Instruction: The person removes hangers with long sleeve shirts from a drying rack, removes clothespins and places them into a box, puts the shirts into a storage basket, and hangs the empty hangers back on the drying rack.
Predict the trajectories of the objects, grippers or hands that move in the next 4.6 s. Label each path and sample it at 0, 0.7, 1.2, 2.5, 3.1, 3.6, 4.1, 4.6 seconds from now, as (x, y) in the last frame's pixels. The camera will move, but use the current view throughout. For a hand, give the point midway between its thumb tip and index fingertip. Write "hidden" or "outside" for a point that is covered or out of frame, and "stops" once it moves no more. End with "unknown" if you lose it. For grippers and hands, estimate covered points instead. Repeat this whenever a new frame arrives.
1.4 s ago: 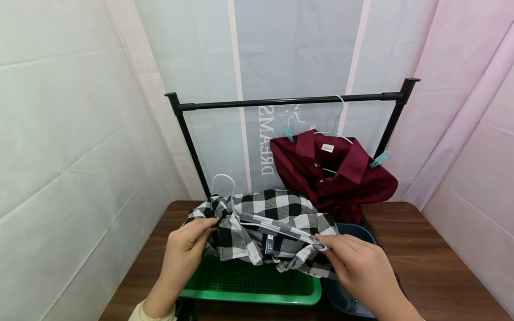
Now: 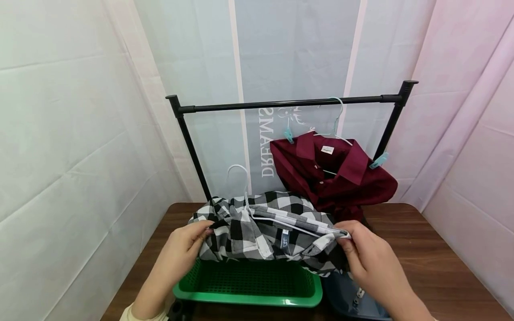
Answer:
black and white plaid shirt: (269, 232) (271, 235) (266, 234) (277, 236) (275, 239) (273, 241) (277, 244) (278, 244)
white wire hanger: (253, 219) (258, 220) (247, 226) (241, 216) (239, 213) (245, 220) (248, 226) (251, 231)
right hand: (340, 237) (338, 253) (335, 246) (345, 251) (315, 261) (300, 276) (347, 231) (326, 246)

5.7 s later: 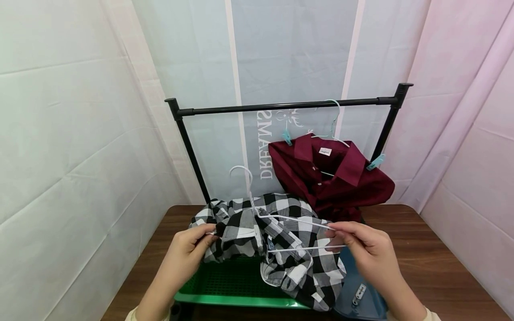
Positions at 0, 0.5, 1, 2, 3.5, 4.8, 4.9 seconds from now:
black and white plaid shirt: (275, 246) (274, 246) (273, 246) (268, 248) stops
white wire hanger: (260, 226) (274, 220) (291, 212) (318, 205) (321, 200) stops
left hand: (220, 237) (215, 238) (208, 240) (199, 246) (209, 201) (188, 141) (189, 140)
right hand: (340, 233) (359, 224) (378, 220) (410, 216) stops

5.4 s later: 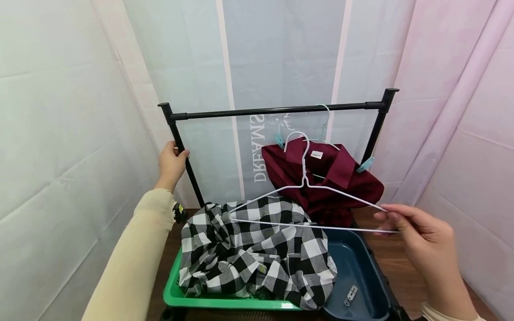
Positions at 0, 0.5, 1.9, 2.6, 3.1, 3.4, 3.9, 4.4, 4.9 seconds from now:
white wire hanger: (307, 200) (293, 193) (256, 145) (252, 157) stops
left hand: (185, 146) (186, 151) (188, 154) (188, 155) (189, 156) stops
right hand: (394, 214) (372, 210) (307, 152) (297, 168) (303, 170) (316, 172) (332, 196) (340, 221) (342, 227)

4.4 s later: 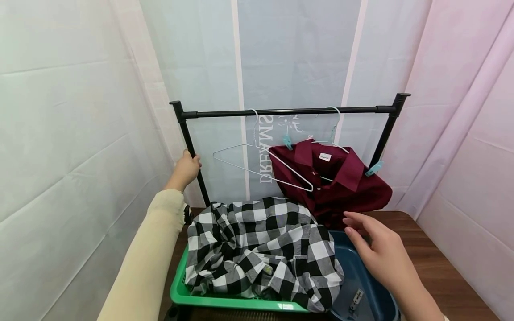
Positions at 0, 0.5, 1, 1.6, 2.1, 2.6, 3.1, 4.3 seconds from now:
black and white plaid shirt: (263, 252) (263, 252) (263, 252) (263, 252) (263, 252) (264, 251) (260, 249) (243, 244)
left hand: (198, 156) (198, 157) (194, 157) (186, 184) (201, 233) (211, 253) (209, 252) (210, 234)
right hand: (350, 224) (353, 229) (354, 229) (351, 231) (339, 246) (327, 265) (324, 261) (279, 218)

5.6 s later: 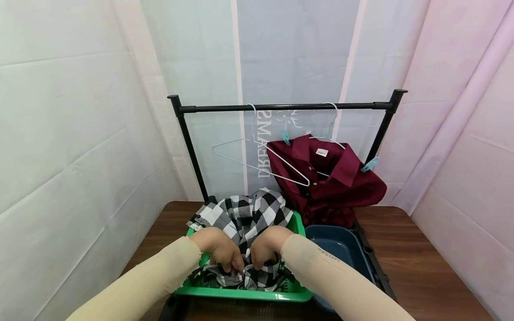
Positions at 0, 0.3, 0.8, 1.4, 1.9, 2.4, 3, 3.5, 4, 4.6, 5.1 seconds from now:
black and white plaid shirt: (245, 236) (244, 236) (244, 241) (246, 242) (247, 235) (247, 234) (249, 242) (249, 245) (249, 247) (250, 256) (244, 260)
left hand: (238, 277) (240, 264) (223, 209) (223, 211) (217, 196) (219, 213) (223, 261) (224, 275) unknown
right hand: (263, 273) (263, 268) (266, 203) (274, 211) (277, 201) (278, 211) (279, 254) (268, 276) (263, 222) (264, 251) (263, 270)

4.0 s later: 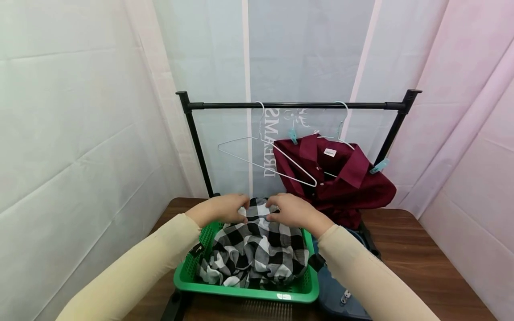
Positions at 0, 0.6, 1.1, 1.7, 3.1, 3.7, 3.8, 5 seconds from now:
black and white plaid shirt: (255, 246) (255, 256) (249, 259) (248, 256) (250, 252) stops
right hand: (269, 221) (270, 251) (268, 269) (268, 266) unknown

